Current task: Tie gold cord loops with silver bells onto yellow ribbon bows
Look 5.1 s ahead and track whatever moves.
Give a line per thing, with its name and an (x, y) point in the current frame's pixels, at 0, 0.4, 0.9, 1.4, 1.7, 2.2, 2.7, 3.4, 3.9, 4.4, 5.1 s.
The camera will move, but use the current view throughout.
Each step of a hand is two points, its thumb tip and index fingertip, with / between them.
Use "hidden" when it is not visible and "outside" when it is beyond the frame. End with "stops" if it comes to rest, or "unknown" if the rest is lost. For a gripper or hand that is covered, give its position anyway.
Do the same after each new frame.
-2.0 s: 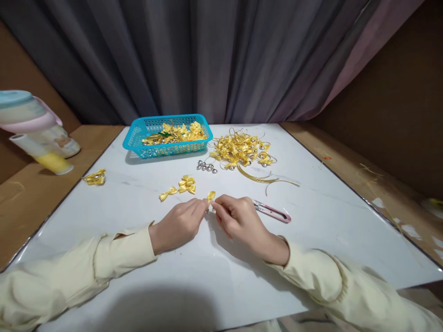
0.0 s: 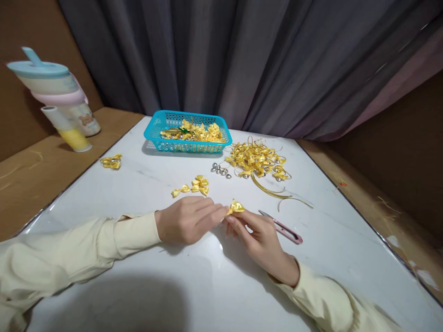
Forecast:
yellow ribbon bow with silver bell and gold cord: (234, 207) (227, 205) (225, 201) (220, 191) (227, 201) (230, 207) (230, 207) (228, 210) (227, 205) (225, 207) (240, 208)
left hand: (219, 221)/(233, 216) (227, 216)/(229, 207) (221, 205)/(219, 213) (219, 192)/(216, 207) (224, 198)/(220, 210) (225, 202)/(220, 216) (226, 203)/(221, 217) (229, 206)/(220, 219) (228, 203)/(218, 214) (229, 204)/(219, 216) (236, 203)/(230, 220)
right hand: (231, 216)/(228, 230) (229, 217)/(225, 227) (231, 215)/(229, 227) (233, 214)/(228, 224) (242, 201)/(242, 210) (241, 212)/(239, 220) (240, 209)/(236, 217) (238, 212)/(235, 223) (233, 205)/(232, 212) (228, 206)/(229, 216) (239, 207)/(230, 214)

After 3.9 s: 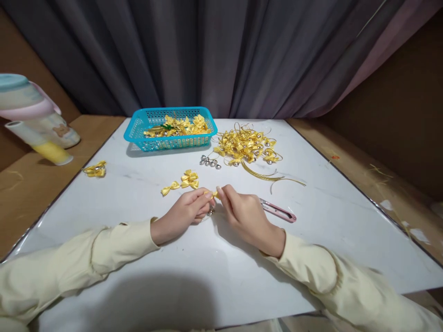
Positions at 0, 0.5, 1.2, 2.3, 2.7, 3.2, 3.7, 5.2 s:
yellow ribbon bow with silver bell and gold cord: (214, 196) (212, 197) (223, 196) (229, 208) (227, 202) (213, 178) (218, 207) (213, 188)
left hand: (214, 193)/(206, 206) (215, 194)/(207, 207) (217, 192)/(214, 210) (225, 208)/(228, 233) (218, 219)/(221, 230) (211, 177)/(219, 199) (214, 207)/(207, 239) (208, 186)/(208, 192)
right hand: (220, 194)/(221, 202) (215, 196)/(219, 206) (223, 196)/(215, 203) (244, 180)/(234, 183) (258, 174)/(249, 177) (258, 174)/(249, 177) (268, 172)/(259, 173) (229, 211)/(215, 186)

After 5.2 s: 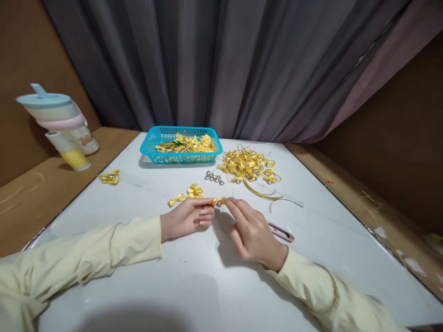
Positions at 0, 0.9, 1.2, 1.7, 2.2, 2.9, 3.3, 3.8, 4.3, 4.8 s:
left hand: (213, 200)/(214, 206) (220, 208)/(215, 223) (216, 208)/(218, 217) (219, 213)/(222, 219) (219, 216)/(226, 218) (218, 211)/(215, 226) (215, 210)/(204, 226) (215, 207)/(206, 225) (215, 204)/(214, 217) (217, 204)/(215, 216)
right hand: (232, 224)/(221, 201) (223, 217)/(226, 225) (221, 213)/(225, 225) (222, 217)/(224, 225) (223, 217)/(224, 221) (223, 217)/(225, 223) (225, 218)/(226, 222) (225, 217)/(226, 221) (243, 210)/(238, 213) (218, 223)/(221, 225)

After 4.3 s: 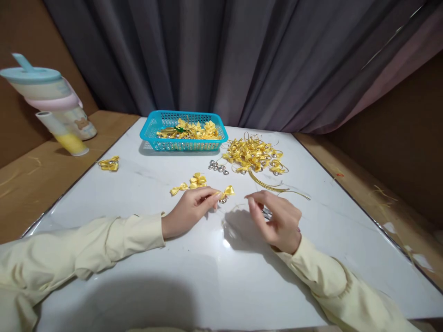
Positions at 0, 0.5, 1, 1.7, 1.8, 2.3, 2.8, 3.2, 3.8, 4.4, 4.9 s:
yellow ribbon bow with silver bell and gold cord: (226, 194) (228, 197) (232, 205) (231, 200) (231, 200) (229, 200) (230, 196) (232, 201) (228, 202) stops
left hand: (221, 195)/(219, 209) (223, 196)/(220, 207) (228, 204)/(222, 218) (220, 206)/(228, 210) (220, 207)/(227, 211) (222, 202)/(219, 216) (225, 196)/(222, 210) (226, 200)/(228, 205) (232, 206)/(226, 205) (229, 202)/(226, 209) (229, 205)/(225, 213)
right hand: (252, 202)/(246, 205) (224, 215)/(226, 216) (240, 199)/(243, 210) (228, 205)/(228, 223) (228, 206)/(229, 221) (225, 211)/(231, 222) (249, 181)/(251, 190) (232, 212)/(225, 200) (227, 206)/(239, 225) (235, 203)/(243, 218) (239, 202)/(245, 213)

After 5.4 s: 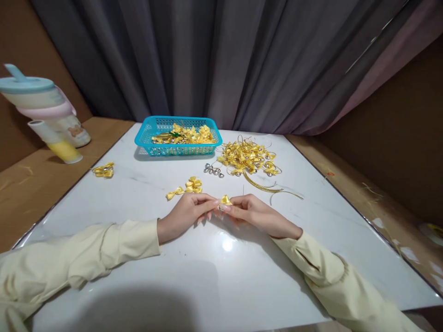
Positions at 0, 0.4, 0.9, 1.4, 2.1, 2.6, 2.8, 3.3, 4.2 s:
yellow ribbon bow with silver bell and gold cord: (224, 201) (223, 201) (222, 203) (223, 206) (222, 198) (216, 214) (218, 220) (225, 230) (226, 235)
left hand: (220, 201)/(220, 212) (220, 199)/(217, 214) (220, 200)/(214, 212) (222, 205)/(218, 213) (211, 193)/(218, 193) (223, 207)/(233, 203) (221, 216)/(233, 208) (227, 231)/(237, 223) (222, 234)/(241, 224)
right hand: (222, 207)/(225, 221) (224, 206)/(223, 220) (225, 206)/(229, 220) (233, 211)/(232, 219) (227, 192)/(235, 211) (228, 199)/(220, 199) (235, 205)/(226, 193) (232, 200)/(226, 191) (228, 186)/(222, 184)

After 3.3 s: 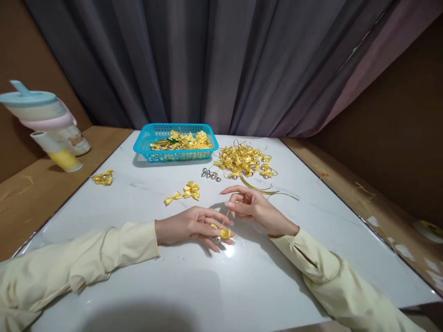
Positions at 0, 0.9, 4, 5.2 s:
yellow ribbon bow with silver bell and gold cord: (221, 232) (217, 242) hidden (224, 230)
right hand: (227, 203)/(221, 194) (224, 190)/(218, 187) unknown

